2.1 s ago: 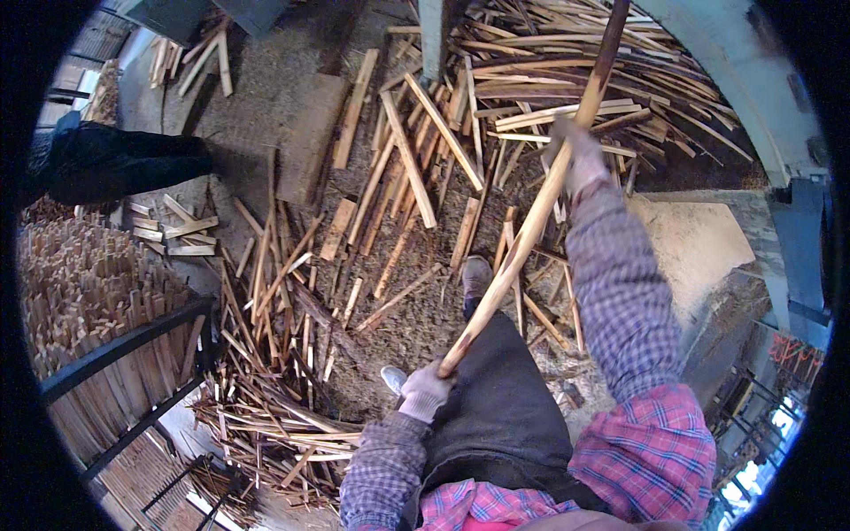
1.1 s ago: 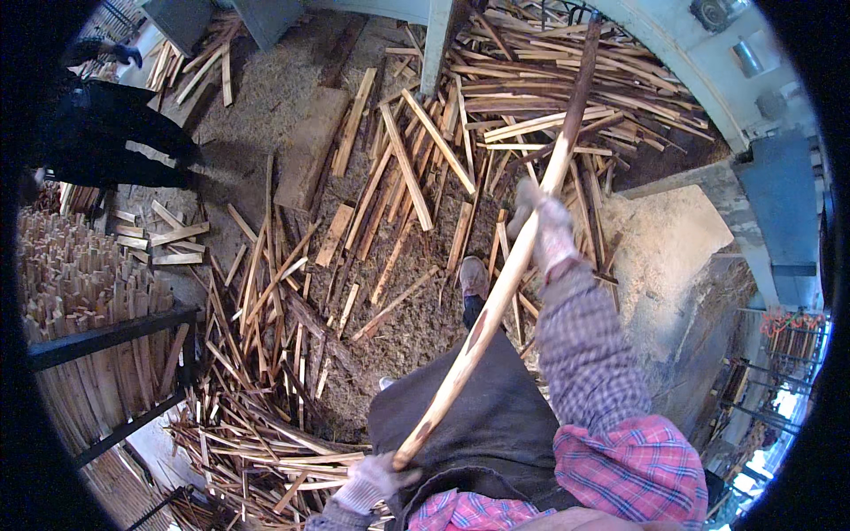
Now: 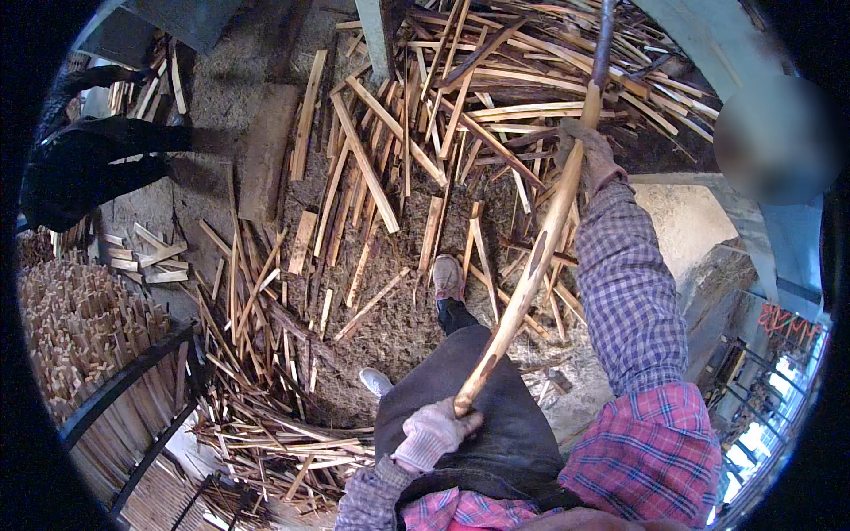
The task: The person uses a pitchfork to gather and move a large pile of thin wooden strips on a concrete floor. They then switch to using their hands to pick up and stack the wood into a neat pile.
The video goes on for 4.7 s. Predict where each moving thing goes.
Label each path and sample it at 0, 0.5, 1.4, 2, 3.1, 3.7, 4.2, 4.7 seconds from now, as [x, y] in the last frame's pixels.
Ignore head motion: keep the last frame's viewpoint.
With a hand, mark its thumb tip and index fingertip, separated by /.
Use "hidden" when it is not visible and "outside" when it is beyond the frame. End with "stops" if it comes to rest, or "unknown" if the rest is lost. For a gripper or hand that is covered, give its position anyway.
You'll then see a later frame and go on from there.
pitchfork with long wooden handle: [568, 183] [482, 356] [578, 211] [585, 245] [465, 416] [495, 354] [564, 178] [559, 192]
pile of thin wooden strips: [551, 86] [560, 243] [574, 100] [570, 135] [406, 439] [470, 241] [498, 202] [498, 202]
left hand: [483, 418]/[462, 411] [383, 516]/[368, 504] [501, 418]/[484, 416] [497, 464]/[471, 457] [374, 515]/[363, 501] [345, 501]/[335, 491] [505, 303]/[489, 299] [528, 291]/[523, 290]
right hand: [572, 123]/[564, 125] [464, 309]/[467, 320] [552, 177]/[557, 184] [564, 214]/[563, 221] [462, 366]/[461, 371] [415, 416]/[419, 416] [553, 142]/[563, 151] [538, 191]/[539, 197]

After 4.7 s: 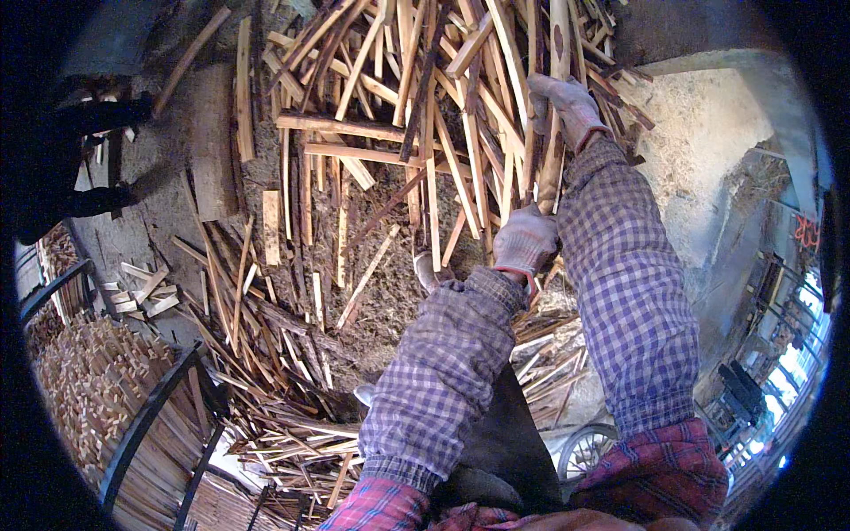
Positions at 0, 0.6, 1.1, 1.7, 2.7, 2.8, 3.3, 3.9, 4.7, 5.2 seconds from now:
pitchfork with long wooden handle: [560, 73] [590, 176] [485, 264] [434, 353] [553, 35] [549, 36] [611, 43] [467, 209] [449, 81] [443, 249]
pile of thin wooden strips: [458, 86] [451, 114] [324, 211] [399, 128] [418, 64] [418, 64] [425, 1] [365, 132] [355, 11] [325, 110]
left hand: [551, 227]/[542, 226] [512, 470]/[486, 461] [449, 479]/[435, 467] [352, 509]/[340, 497] [540, 224]/[530, 247] [537, 230]/[528, 252] [457, 487]/[451, 487] [428, 419]/[421, 423] [364, 483]/[358, 474] [403, 480]/[395, 468]
right hand: [529, 77]/[534, 88] [467, 353]/[483, 335] [446, 269]/[452, 281] [345, 457]/[352, 453] [527, 66]/[534, 78] [525, 66]/[532, 80] [483, 186]/[505, 200] [426, 217]/[437, 233] [448, 48]/[456, 64] [468, 115]/[483, 122]

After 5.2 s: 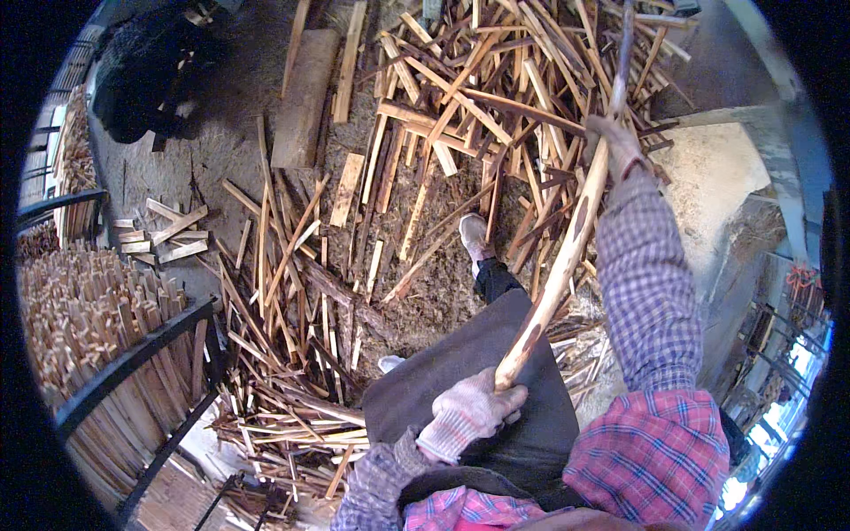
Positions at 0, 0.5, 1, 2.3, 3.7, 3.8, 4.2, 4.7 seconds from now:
pitchfork with long wooden handle: [596, 175] [562, 286] [592, 178] [548, 293] [549, 290] [544, 221] [502, 207] [485, 276]
pile of thin wooden strips: [531, 77] [523, 118] [552, 81] [530, 128] [468, 162] [468, 162] [502, 134] [449, 221]
left hand: [529, 387]/[506, 390] [415, 495]/[397, 479] [451, 434]/[426, 422] [364, 492]/[347, 478] [377, 446]/[372, 439] [411, 414]/[402, 416] [411, 459]/[393, 459] [434, 458]/[425, 464]
right hand: [596, 116]/[599, 124] [561, 242]/[558, 251] [588, 145]/[583, 154] [536, 283]/[533, 294] [565, 236]/[569, 242] [546, 187]/[553, 193] [464, 235]/[468, 245] [477, 243]/[478, 253]

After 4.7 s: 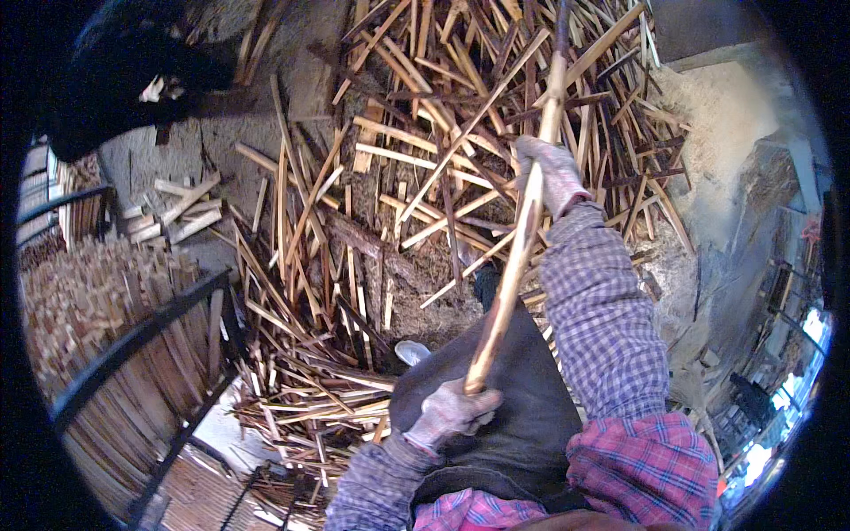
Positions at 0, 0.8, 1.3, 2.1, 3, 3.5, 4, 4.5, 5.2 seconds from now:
pitchfork with long wooden handle: [542, 159] [528, 247] [553, 221] [470, 383] [469, 383] [475, 376] [539, 146] [506, 182] [519, 227]
pile of thin wooden strips: [505, 93] [480, 146] [458, 182] [443, 254] [456, 249] [445, 224] [456, 175] [462, 145] [452, 190]
left hand: [501, 393]/[489, 405] [444, 484]/[435, 472] [493, 412]/[471, 410] [392, 518]/[379, 509] [397, 496]/[385, 485] [408, 495]/[400, 487] [510, 300]/[499, 283] [449, 426]/[462, 419] [489, 397]/[492, 400]
right hand: [526, 135]/[527, 148] [516, 223]/[518, 231] [557, 141]/[559, 149] [430, 395]/[435, 397] [479, 326]/[481, 330] [460, 352]/[466, 356] [524, 149]/[548, 148] [458, 240]/[478, 241] [486, 234]/[492, 245]

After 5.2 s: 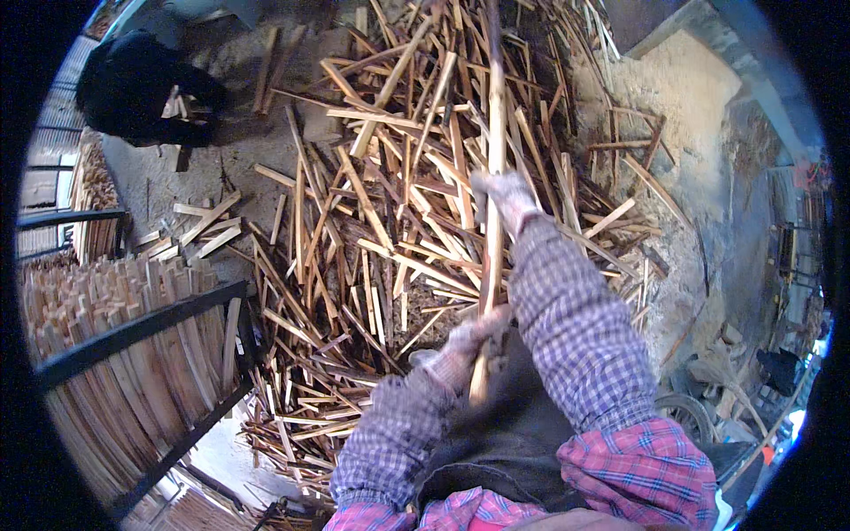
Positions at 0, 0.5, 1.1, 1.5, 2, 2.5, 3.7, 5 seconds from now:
pitchfork with long wooden handle: [497, 153] [475, 241] [470, 216] [443, 338] [426, 317] [430, 289] [388, 306] [393, 371]
pile of thin wooden strips: [445, 153] [440, 184] [423, 187] [391, 251] [423, 225] [413, 221] [428, 214] [390, 265]
left hand: [503, 310]/[507, 320] [445, 485]/[447, 476] [472, 435]/[447, 423] [440, 511]/[422, 499] [432, 512]/[426, 505] [463, 402]/[440, 403] [453, 466]/[448, 462] [436, 529]/[422, 528]
right hand: [475, 173]/[483, 186] [434, 311]/[439, 310] [466, 161]/[465, 169] [437, 274]/[442, 280] [389, 351]/[395, 348] [408, 283]/[413, 283] [362, 311]/[375, 305] [365, 424]/[370, 415]

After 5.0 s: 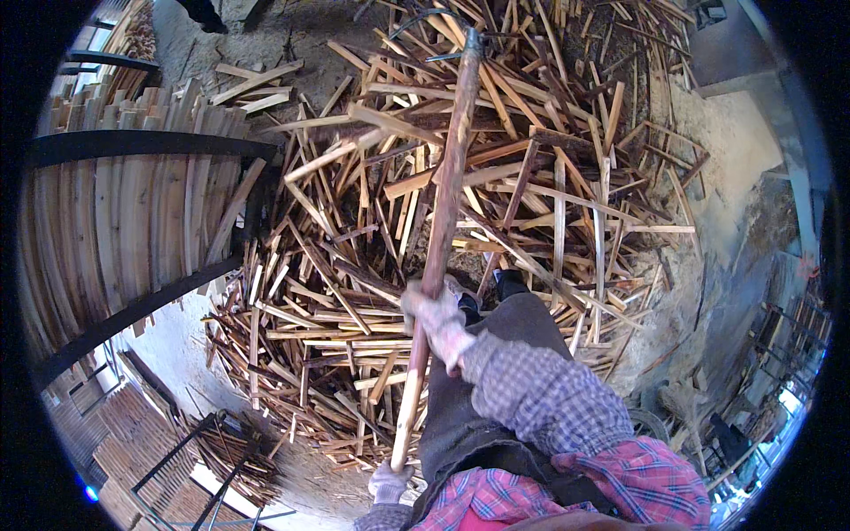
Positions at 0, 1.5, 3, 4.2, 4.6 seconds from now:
pitchfork with long wooden handle: [438, 259] [506, 123] [516, 245] [587, 184] [563, 231]
pile of thin wooden strips: [478, 146] [526, 107] [395, 181] [493, 144] [533, 145]
left hand: [414, 470]/[394, 466] [503, 359]/[497, 363] [489, 480]/[468, 467] [464, 369]/[452, 355] [398, 434]/[368, 416]
right hand: [406, 301]/[411, 294] [473, 134]/[479, 143] [514, 175]/[506, 174] [588, 145]/[588, 154] [564, 202]/[560, 212]

